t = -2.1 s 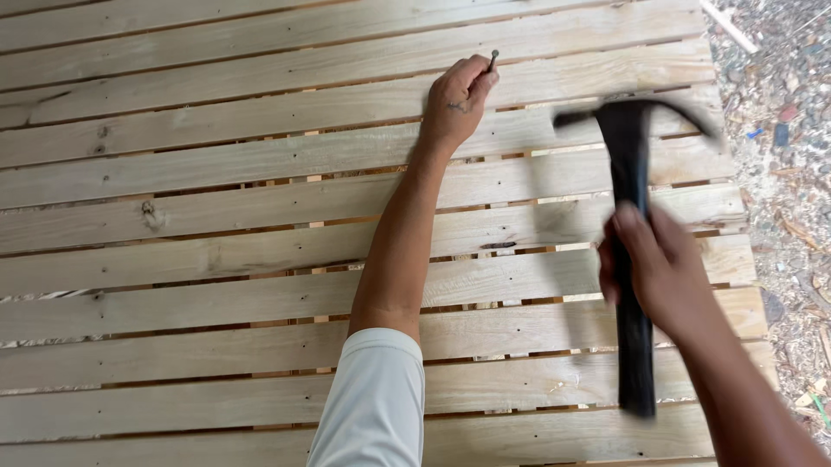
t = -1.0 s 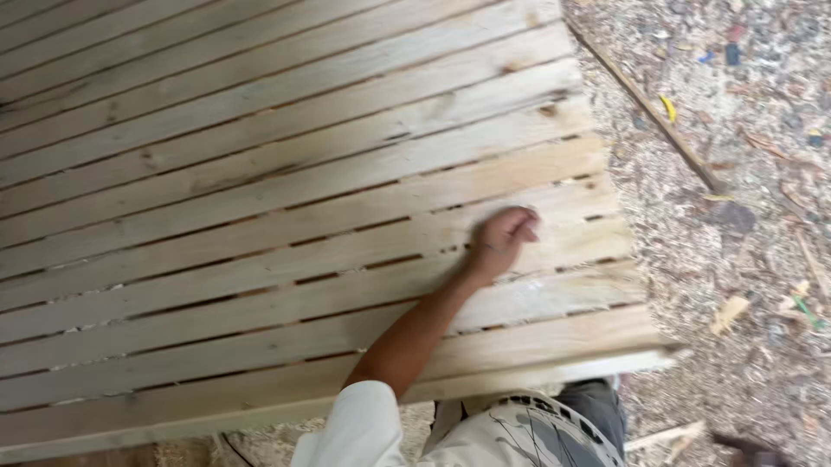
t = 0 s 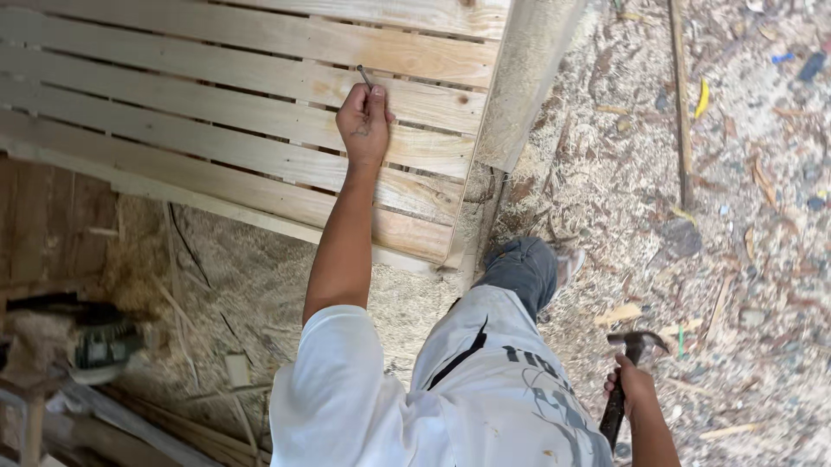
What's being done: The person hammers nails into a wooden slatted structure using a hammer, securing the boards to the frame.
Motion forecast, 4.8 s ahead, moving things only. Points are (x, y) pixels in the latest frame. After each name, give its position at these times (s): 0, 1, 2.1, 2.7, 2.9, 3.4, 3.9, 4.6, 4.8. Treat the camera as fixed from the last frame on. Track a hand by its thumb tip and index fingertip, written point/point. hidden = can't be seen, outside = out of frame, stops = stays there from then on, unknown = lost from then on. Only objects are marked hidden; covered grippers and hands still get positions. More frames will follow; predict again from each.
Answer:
claw hammer with black handle: (623, 376) (748, 97) (530, 205) (502, 212) (511, 197) (606, 106) (578, 132) (553, 111) (614, 62)
large metal nail: (365, 78) (437, 283) (429, 237) (433, 240) (432, 240) (441, 203) (440, 195) (426, 202) (439, 175)
left hand: (378, 88)/(383, 101) (440, 277)/(442, 276) (441, 237)/(440, 238) (440, 236)/(441, 235) (437, 238)/(441, 237) (453, 199)/(454, 198) (452, 196)/(452, 201) (436, 202)/(440, 197) (455, 176)/(459, 172)
right hand: (615, 349)/(613, 365) (726, 119)/(752, 112) (545, 222)/(544, 209) (507, 217)/(512, 193) (526, 211)/(536, 198) (611, 124)/(620, 123) (580, 155)/(596, 144) (563, 130)/(571, 120) (614, 78)/(626, 80)

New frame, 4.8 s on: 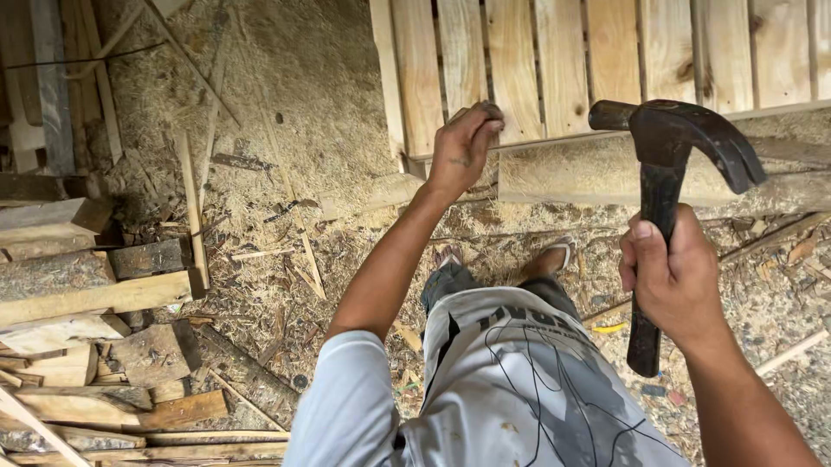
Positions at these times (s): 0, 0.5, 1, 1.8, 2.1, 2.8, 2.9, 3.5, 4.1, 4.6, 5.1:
claw hammer with black handle: (656, 218) (636, 221) (677, 169) (717, 236) (699, 230) (707, 172) (665, 178) (801, 237) (759, 226) outside outside
large metal nail: (492, 110) (525, 117) (531, 126) (563, 105) (581, 107) (577, 115) (578, 112) (584, 106) (631, 100) (631, 103) (628, 113)
left hand: (496, 127)/(501, 129) (524, 130)/(522, 126) (521, 133)/(525, 131) (568, 120)/(572, 118) (576, 118)/(580, 116) (565, 127)/(575, 120) (566, 121)/(579, 117) (573, 111)/(586, 118) (623, 113)/(628, 106) (615, 116)/(630, 104) (612, 120)/(628, 113)
right hand: (642, 223)/(639, 236) (620, 229)/(630, 237) (640, 185)/(668, 173) (700, 238)/(700, 253) (681, 231)/(688, 238) (657, 174)/(672, 180) (645, 192)/(665, 196) (783, 244)/(768, 254) (737, 232)/(738, 246) outside outside

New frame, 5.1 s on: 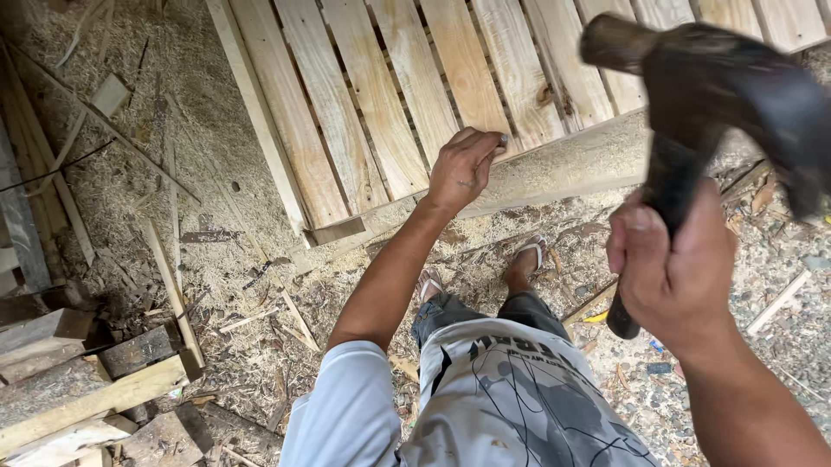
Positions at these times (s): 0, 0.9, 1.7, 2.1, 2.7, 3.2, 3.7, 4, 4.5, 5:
claw hammer with black handle: (669, 188) (678, 231) (676, 162) (826, 222) (675, 320) (713, 304) (721, 255) (760, 221) (788, 155) (771, 122)
large metal nail: (501, 141) (546, 110) (554, 113) (549, 122) (533, 126) (577, 207) (581, 130) (595, 84) (605, 88) (604, 100)
left hand: (490, 150)/(501, 142) (547, 123)/(545, 120) (545, 124)/(554, 119) (548, 131)/(549, 123) (561, 138)/(564, 132) (584, 224)/(601, 225) (584, 145)/(583, 138) (602, 105)/(598, 101) (611, 104)/(607, 98) (601, 107)/(600, 100)
right hand: (633, 205)/(638, 206) (660, 236)/(657, 251) (656, 172)/(661, 183) (798, 233)/(784, 226) (666, 318)/(671, 337) (698, 289)/(698, 303) (701, 255)/(706, 262) (737, 223)/(742, 230) (774, 159)/(774, 167) (744, 134)/(763, 139)

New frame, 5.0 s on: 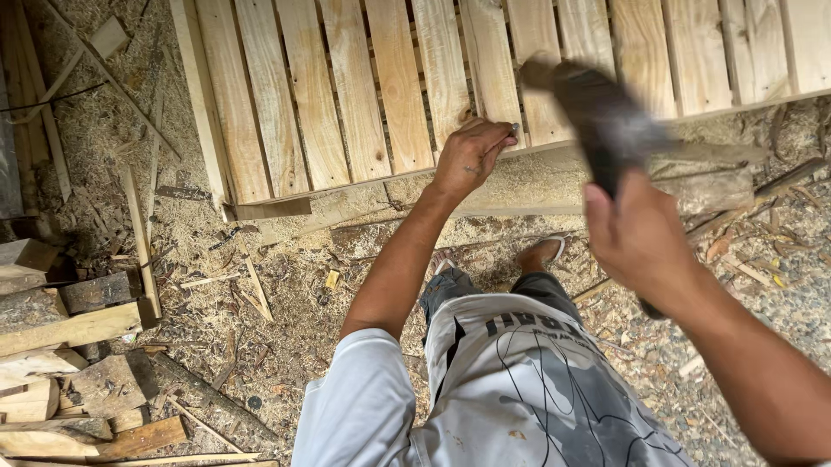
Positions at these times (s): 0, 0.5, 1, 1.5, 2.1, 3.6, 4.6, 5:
claw hammer with black handle: (610, 179) (584, 192) (707, 263) (688, 284) outside (813, 202) outside outside
large metal nail: (514, 130) (509, 128) (568, 161) (535, 116) (543, 117) (584, 113) (636, 105) (634, 108)
left hand: (511, 136)/(510, 129) (513, 136)/(515, 133) (580, 170)/(586, 161) (562, 123)/(564, 119) (562, 124)/(564, 119) (614, 113)/(615, 108) (670, 106)/(675, 99) (669, 104)/(671, 100)
right hand: (586, 186)/(605, 193) (572, 202)/(589, 202) (693, 271)/(693, 286) (672, 283)/(676, 289) (826, 228)/(797, 213) (792, 207)/(782, 212) (819, 207)/(801, 216) outside

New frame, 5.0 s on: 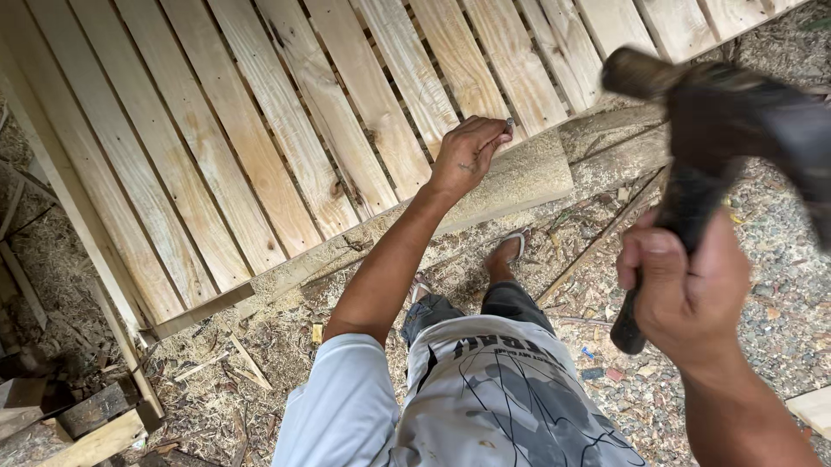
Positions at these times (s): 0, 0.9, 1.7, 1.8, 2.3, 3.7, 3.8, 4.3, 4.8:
claw hammer with black handle: (680, 218) (579, 187) (672, 231) (673, 227) (784, 159) (682, 296) (678, 297) (704, 306) (768, 241)
large metal nail: (509, 125) (505, 116) (554, 94) (555, 97) (555, 100) (559, 110) stops
left hand: (505, 138)/(507, 133) (495, 137)/(502, 141) (554, 108)/(552, 103) (554, 107)/(553, 103) (553, 110)/(554, 108) (444, 294)/(442, 296) (464, 267)/(459, 264) (529, 348)/(543, 379) (664, 298)/(660, 334)
right hand: (655, 231)/(647, 232) (570, 200)/(587, 201) (658, 233)/(655, 250) (658, 229)/(656, 246) (727, 170)/(727, 159) (657, 282)/(651, 292) (658, 281)/(658, 294) (677, 287)/(683, 307) (739, 226)/(752, 241)

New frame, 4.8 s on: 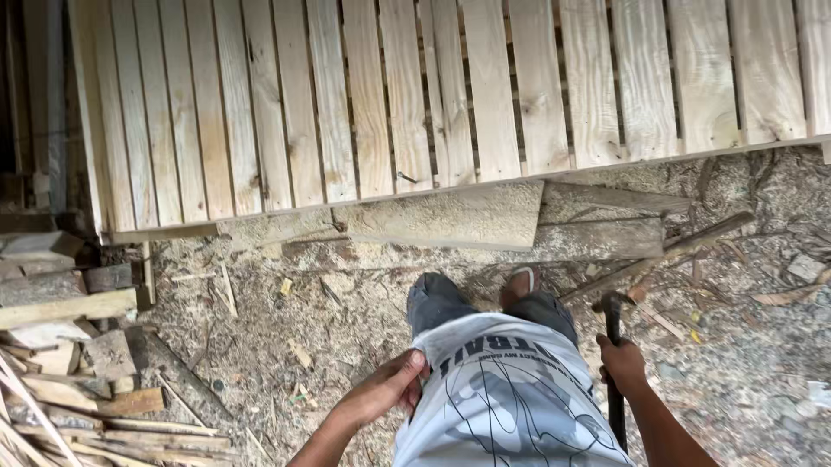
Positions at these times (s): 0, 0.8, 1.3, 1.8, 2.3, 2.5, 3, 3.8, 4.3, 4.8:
claw hammer with black handle: (614, 357) (581, 271) (553, 133) (568, 94) (566, 79) (559, 32) outside outside outside outside
large metal nail: (406, 178) (406, 178) (406, 178) (379, 175) outside outside outside outside outside outside
left hand: (416, 354)/(421, 383) (371, 364)/(402, 379) (394, 239)/(374, 217) (367, 169)/(381, 170) outside outside outside outside outside outside
right hand: (595, 333)/(604, 351) (559, 263)/(566, 274) (535, 127)/(543, 139) (547, 89)/(555, 102) (542, 81)/(547, 88) (537, 45)/(543, 47) outside outside outside/(564, 1) outside

